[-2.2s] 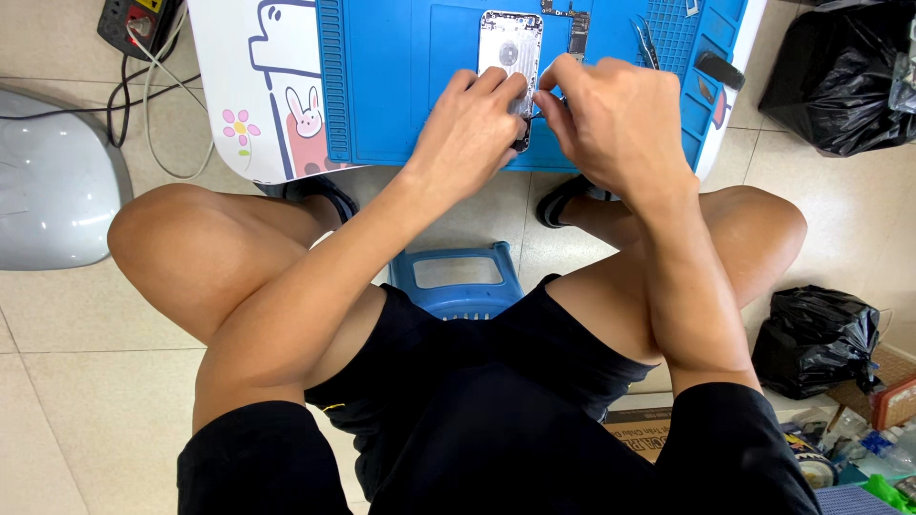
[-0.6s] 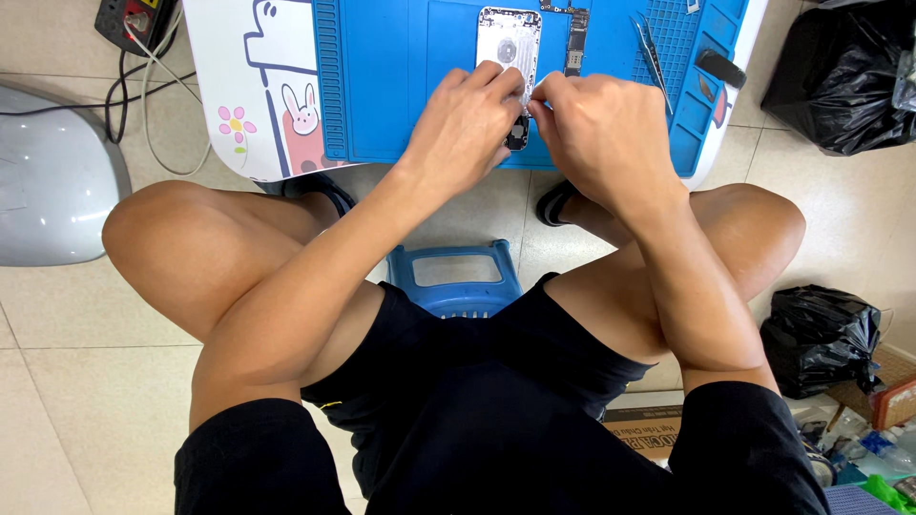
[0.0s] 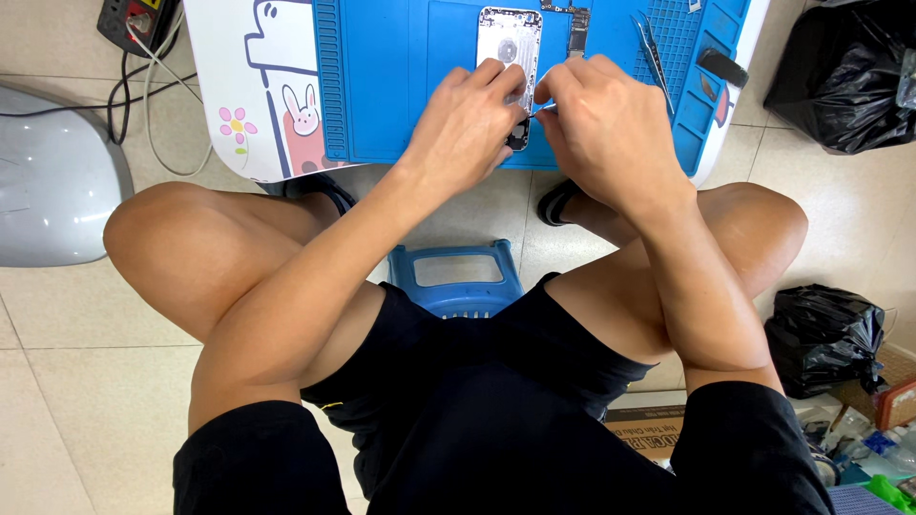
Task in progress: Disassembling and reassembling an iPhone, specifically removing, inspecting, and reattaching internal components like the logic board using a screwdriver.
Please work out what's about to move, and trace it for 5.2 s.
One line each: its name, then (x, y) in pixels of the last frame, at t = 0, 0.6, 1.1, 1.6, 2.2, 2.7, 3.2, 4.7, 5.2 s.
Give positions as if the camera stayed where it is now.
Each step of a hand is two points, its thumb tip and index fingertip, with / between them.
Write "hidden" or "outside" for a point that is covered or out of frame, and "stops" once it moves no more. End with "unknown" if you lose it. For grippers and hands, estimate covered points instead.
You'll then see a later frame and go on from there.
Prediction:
blue precision screwdriver: (550, 106) (555, 112) (556, 106) (556, 107) (548, 102) (553, 99) (560, 112) (634, 113) (653, 92)
left hand: (510, 150)/(508, 119) (509, 149)/(508, 119) (506, 146)/(508, 115) (508, 148)/(510, 116) (505, 148)/(517, 114) (506, 146)/(515, 116) (509, 149)/(518, 107) (509, 147)/(520, 105) (576, 115)/(578, 98)
right hand: (550, 110)/(553, 96) (550, 115)/(567, 102) (535, 108)/(582, 111) (549, 112)/(564, 103) (533, 106)/(576, 115) (537, 108)/(570, 108) (542, 104)/(561, 104) (646, 88)/(635, 106) (700, 75)/(661, 83)

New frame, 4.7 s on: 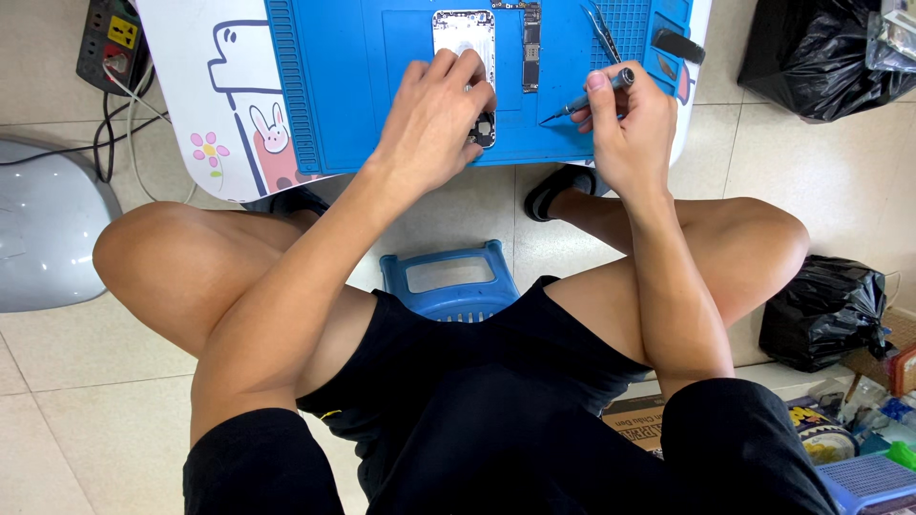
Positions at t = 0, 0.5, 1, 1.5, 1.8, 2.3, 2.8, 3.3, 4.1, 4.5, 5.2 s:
blue precision screwdriver: (588, 99) (598, 76) (616, 66) (600, 72) (597, 70) (593, 74) (633, 71) (635, 77) (630, 75) (625, 74) (647, 66)
left hand: (477, 145)/(482, 104) (529, 106)/(530, 89) (522, 88)/(522, 80) (523, 95)/(518, 87) (520, 94)/(515, 91) (518, 98)/(515, 85) (422, 80)/(432, 87) (430, 84)/(431, 92) (445, 98)/(437, 109) (447, 119)/(446, 123) (485, 93)/(479, 99)
right hand: (595, 73)/(589, 93) (639, 55)/(607, 67) (662, 44)/(623, 55) (637, 49)/(605, 59) (632, 48)/(602, 62) (628, 49)/(597, 62) (682, 49)/(643, 60) (688, 54)/(646, 65) (678, 55)/(637, 63) (670, 53)/(631, 61) (698, 46)/(654, 55)

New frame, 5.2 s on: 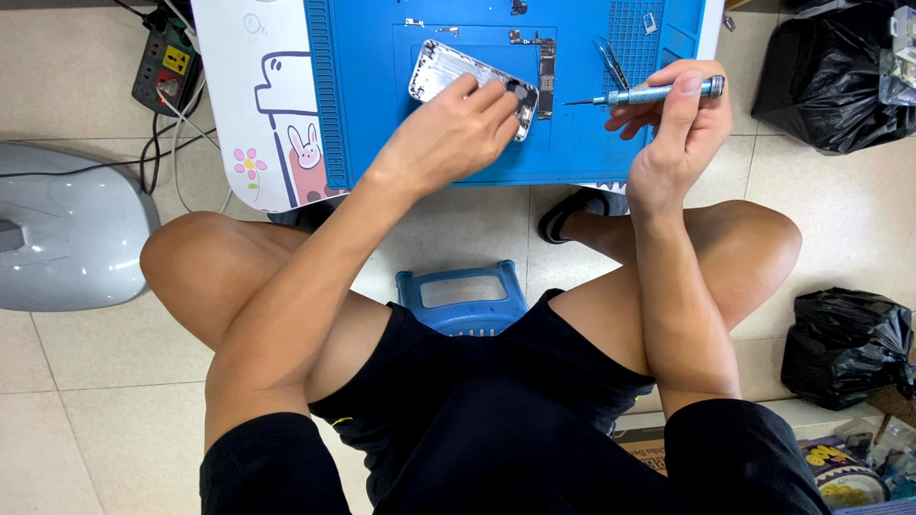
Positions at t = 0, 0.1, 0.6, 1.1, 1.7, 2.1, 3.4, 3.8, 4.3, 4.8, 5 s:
silver iPhone back housing: (474, 90) (462, 79) (453, 83) stops
blue precision screwdriver: (648, 94) (648, 90) (605, 59) (556, 46) (547, 46) (545, 47) (547, 49) (534, 59) (581, 38) (559, 70) (559, 66)
left hand: (500, 118)/(495, 123) (488, 102)/(485, 106) (466, 107)/(475, 111) (492, 121)/(494, 78) (494, 118)/(498, 73) (493, 116)/(499, 72) (498, 118)/(497, 74) (496, 120)/(494, 65) (487, 106)/(490, 56) (481, 100)/(489, 63) (482, 101)/(494, 57)
right hand: (694, 77)/(655, 85) (696, 72)/(656, 80) (628, 39)/(609, 48) (556, 30)/(555, 41) (542, 31)/(547, 43) (541, 31)/(543, 44) (540, 50)/(544, 45) (527, 60)/(532, 56) (581, 27)/(579, 36) (537, 69)/(541, 65) (538, 65)/(541, 63)

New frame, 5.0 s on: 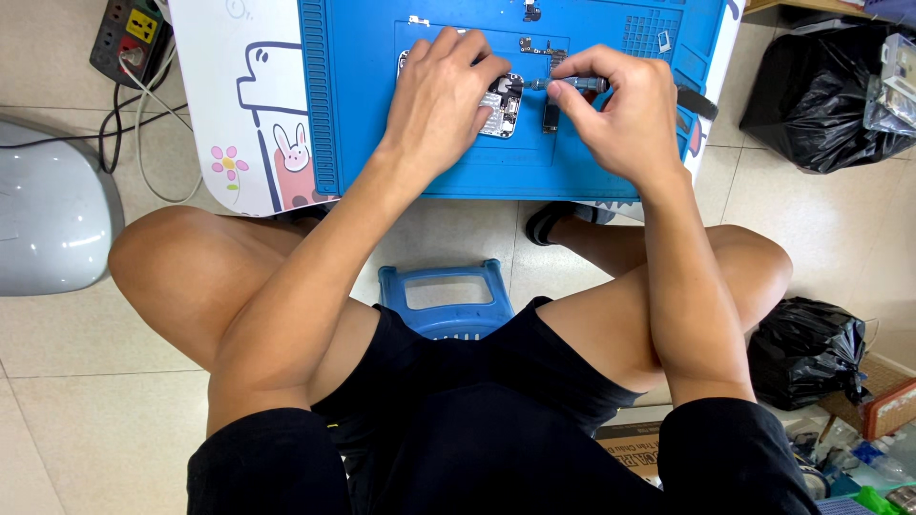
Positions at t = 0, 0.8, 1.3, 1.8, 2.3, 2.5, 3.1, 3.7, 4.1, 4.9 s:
left hand: (487, 108)/(505, 64) (498, 103)/(503, 64) (486, 103)/(497, 67) (486, 103)/(497, 65) (487, 103)/(498, 65) (486, 102)/(496, 67) (488, 102)/(501, 71) (490, 101)/(505, 79) (494, 90)/(495, 90) (503, 91)/(494, 93)
right hand: (553, 81)/(556, 79) (579, 67)/(580, 71) (552, 77)/(554, 78) (552, 74)/(552, 73) (553, 73)/(554, 72) (554, 76)/(555, 75) (551, 81)/(553, 84) stops

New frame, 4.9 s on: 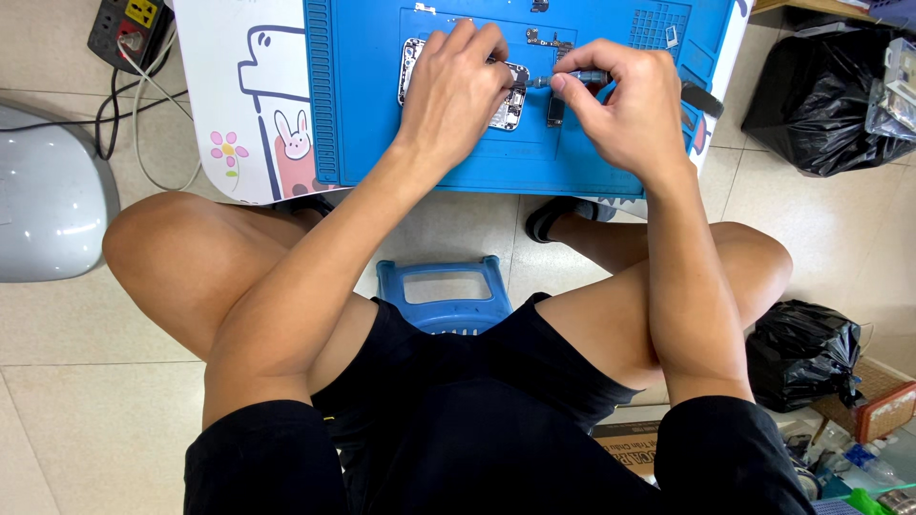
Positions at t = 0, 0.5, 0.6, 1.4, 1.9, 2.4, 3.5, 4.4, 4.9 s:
blue precision screwdriver: (577, 80) (579, 78) (586, 75) (578, 76) (578, 78) (586, 72) (596, 69) (671, 23) (682, 34)
left hand: (507, 82)/(498, 84) (480, 71)/(490, 79) (476, 72)/(488, 77) (498, 81)/(509, 73) (504, 76)/(513, 77) (499, 83)/(501, 73) (508, 72)/(502, 74) (553, 60)/(556, 76) (559, 47)/(563, 57)
right hand: (557, 74)/(559, 77) (562, 73)/(561, 77) (570, 69)/(569, 75) (562, 70)/(561, 71) (559, 73)/(560, 77) (575, 65)/(575, 71) (584, 60)/(585, 67) (712, 13)/outside (653, 23)/(653, 21)

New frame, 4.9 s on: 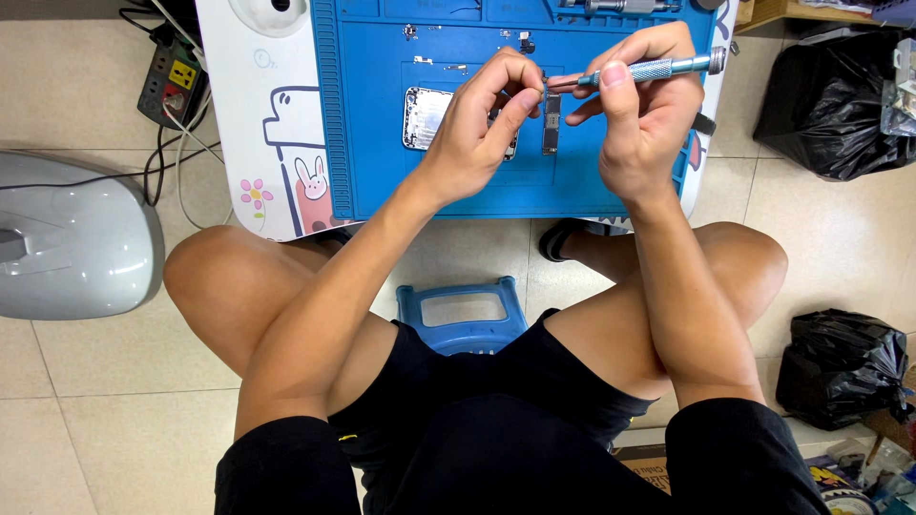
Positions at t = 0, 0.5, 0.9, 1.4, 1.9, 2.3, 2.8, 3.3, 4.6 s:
left hand: (533, 90)/(540, 97) (532, 88)/(538, 94) (532, 87)/(538, 93) (532, 88)/(539, 91) (530, 86)/(537, 92) (527, 88)/(529, 62) (469, 49)/(468, 34) (411, 14)/(411, 25) (432, 137)/(407, 78)

